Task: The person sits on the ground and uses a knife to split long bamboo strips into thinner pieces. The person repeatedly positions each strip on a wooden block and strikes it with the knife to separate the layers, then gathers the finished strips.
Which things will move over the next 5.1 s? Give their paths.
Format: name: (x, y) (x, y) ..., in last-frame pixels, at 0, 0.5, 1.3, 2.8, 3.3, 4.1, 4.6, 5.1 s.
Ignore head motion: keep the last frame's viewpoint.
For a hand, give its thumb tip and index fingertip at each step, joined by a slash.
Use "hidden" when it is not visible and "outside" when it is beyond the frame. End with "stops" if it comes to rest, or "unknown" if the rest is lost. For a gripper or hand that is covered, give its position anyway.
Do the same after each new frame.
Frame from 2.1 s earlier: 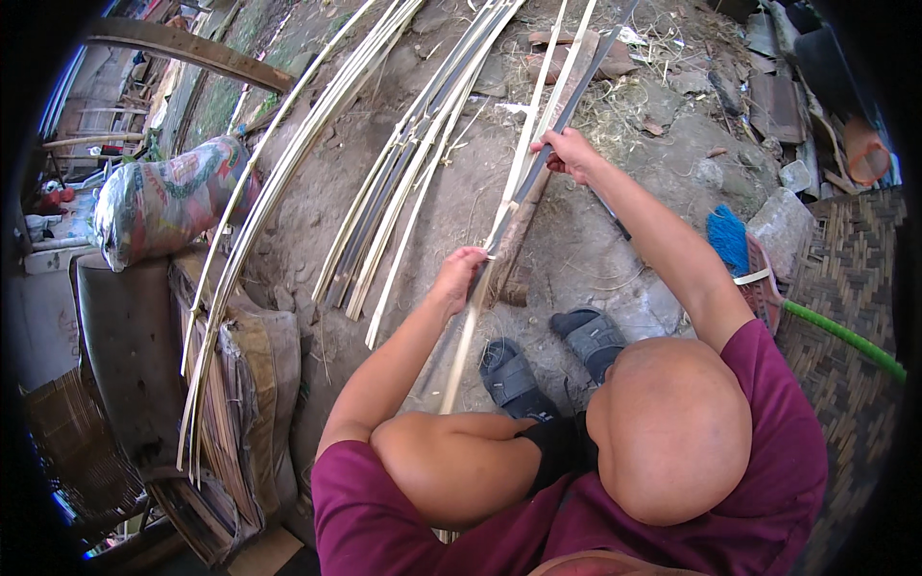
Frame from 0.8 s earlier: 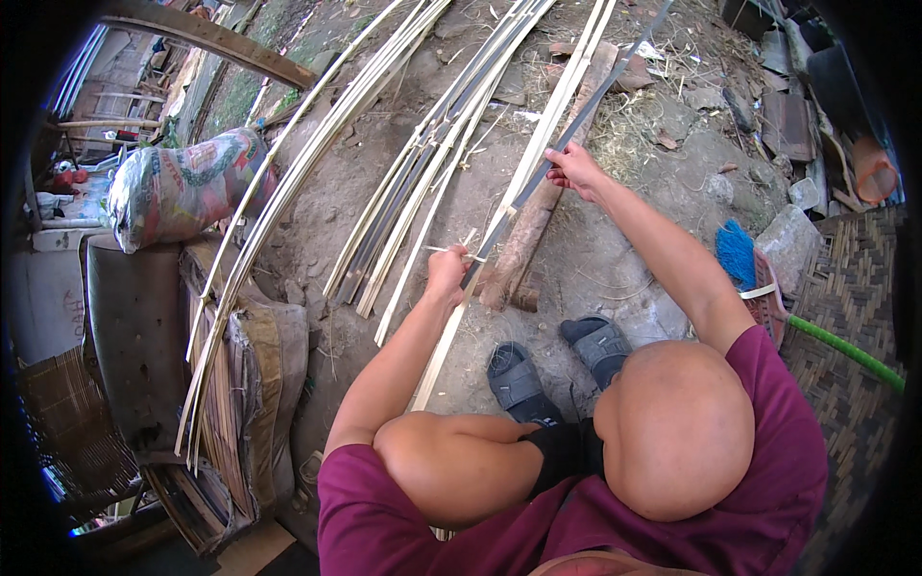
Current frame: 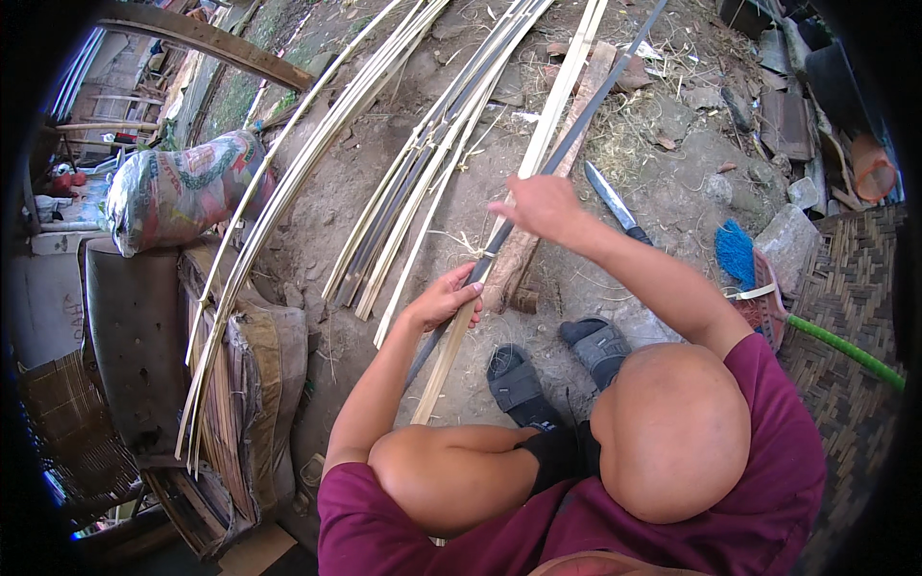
large knife with dark handle: (622, 216) (622, 216) (622, 216) (627, 215) (622, 214) (642, 199) (508, 287) (521, 283)
bundle of dark and pale bamboo strips: (510, 219) (520, 207) (528, 171) (455, 123) (488, 172) stops
long pale bamboo strip: hidden hidden hidden hidden (446, 94) (434, 67) (561, 157) (552, 168)
thin bamboo tie: (470, 248) (485, 250) (503, 248) (671, 202) stops
left hand: (482, 287)/(479, 266) (482, 298)/(481, 292) (484, 260)/(476, 269) (409, 187)/(402, 188) (397, 195)/(391, 201) (408, 108)/(412, 116) (555, 161)/(549, 172) (555, 173)/(542, 172)
right hand: (493, 212)/(520, 204) (495, 265)/(501, 256) (507, 277)/(526, 270) (636, 250)/(645, 226) (634, 250)/(643, 225) (639, 232)/(648, 218) (574, 344)/(566, 328) (573, 324)/(563, 309)

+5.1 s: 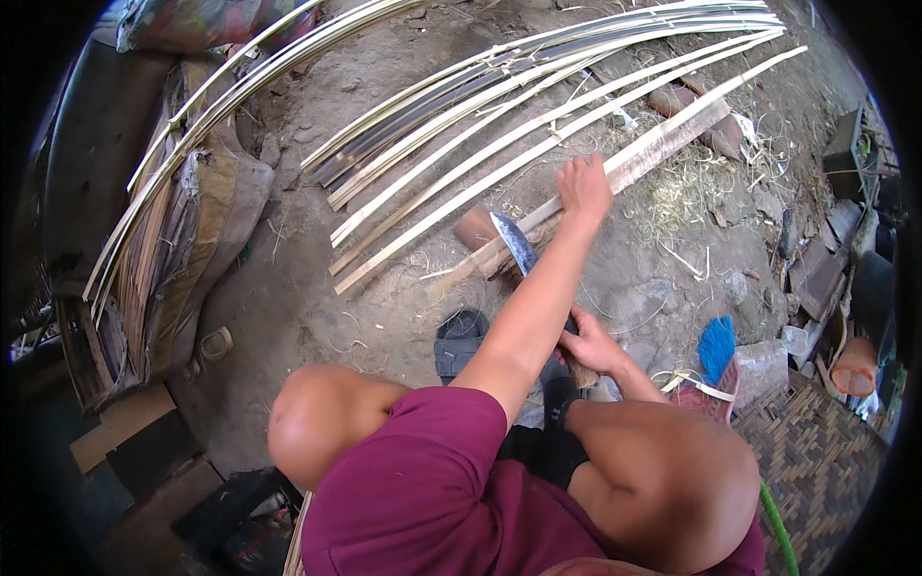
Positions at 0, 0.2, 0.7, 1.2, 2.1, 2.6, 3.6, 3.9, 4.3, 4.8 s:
large knife with dark handle: (527, 262) (552, 238) (515, 263) (459, 334) (556, 205) (470, 305) (530, 218) (478, 275) (529, 226) (483, 297)
long pale bamboo strip: (612, 167) (630, 160) (628, 166) (627, 165) (638, 163) (637, 168) (630, 159) (632, 160) (632, 158) (638, 165)
left hand: (612, 174)/(599, 164) (626, 165)/(617, 164) (628, 167)/(619, 164) (629, 170)/(619, 167) (634, 167)/(624, 168) (637, 174)/(625, 171) (627, 161)/(616, 169) (631, 160)/(619, 169) (633, 166)/(621, 174) (637, 174)/(620, 169)
right hand: (554, 328)/(549, 306) (567, 304)/(566, 290) (561, 302)/(561, 295) (519, 361)/(516, 345) (546, 313)/(544, 306) (524, 339)/(521, 328) (543, 310)/(540, 306) (530, 328)/(526, 318) (540, 323)/(539, 323) (531, 342)/(528, 333)

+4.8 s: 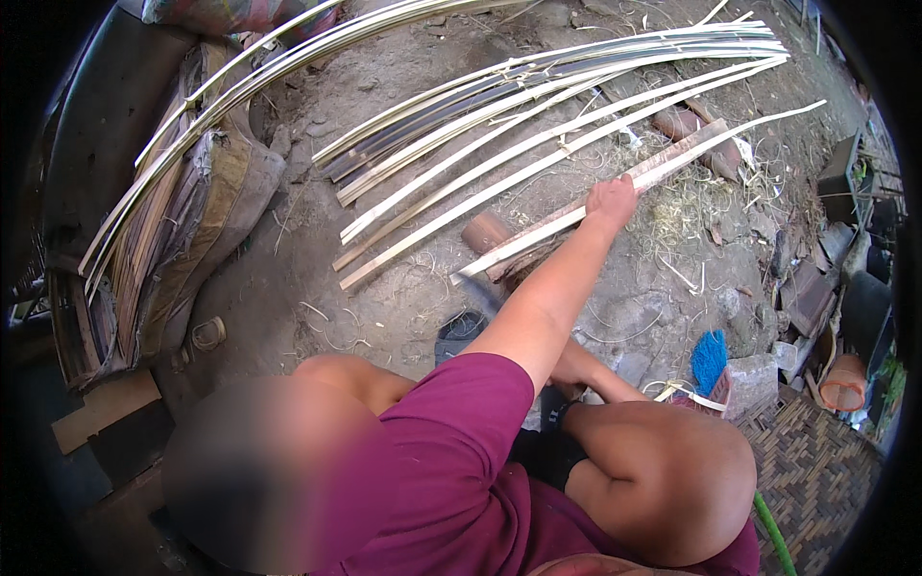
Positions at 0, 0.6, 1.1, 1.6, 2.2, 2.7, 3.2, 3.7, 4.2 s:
large knife with dark handle: (487, 300) (566, 275) (655, 278) (573, 269) (613, 237) (625, 225) (706, 238) (619, 224) (540, 277)
long pale bamboo strip: (641, 183) (627, 190) (632, 161) (606, 205) (604, 203) (587, 197) (601, 203) (593, 210) (576, 215)
left hand: (640, 192)/(623, 186) (464, 239)/(456, 220) (468, 247)/(461, 247) (478, 264)/(475, 282) (437, 282)/(429, 301) (408, 297)/(400, 313) (441, 288)/(433, 294) (428, 295)/(421, 316) (445, 272)/(438, 291)
right hand: (531, 346)/(528, 338) (556, 301)/(559, 302) (631, 294)/(632, 289) (591, 305)/(600, 286) (607, 274)/(615, 260) (623, 270)/(631, 256) (682, 261)/(689, 257) (626, 260)/(632, 249) (602, 278)/(608, 258)

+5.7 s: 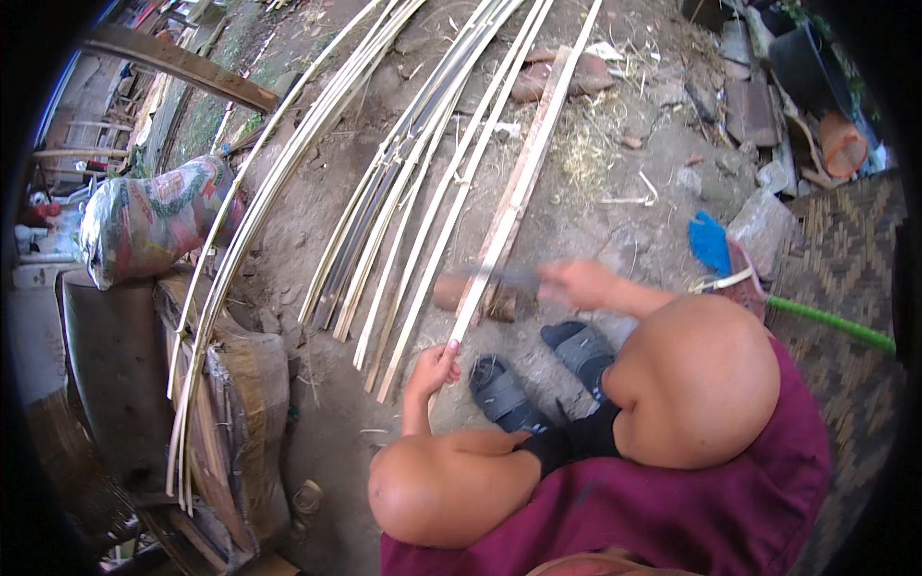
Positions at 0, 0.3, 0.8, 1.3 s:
large knife with dark handle: (516, 276) (508, 297) (545, 213) (578, 184)
long pale bamboo strip: (500, 239) (495, 261) stops
left hand: (453, 345)/(456, 366) (458, 343)/(464, 361) (456, 343)/(462, 361) (446, 364)/(445, 383)
right hand: (552, 279)/(547, 257) (549, 278)/(547, 263) (554, 247)/(553, 231) (587, 204)/(591, 193)

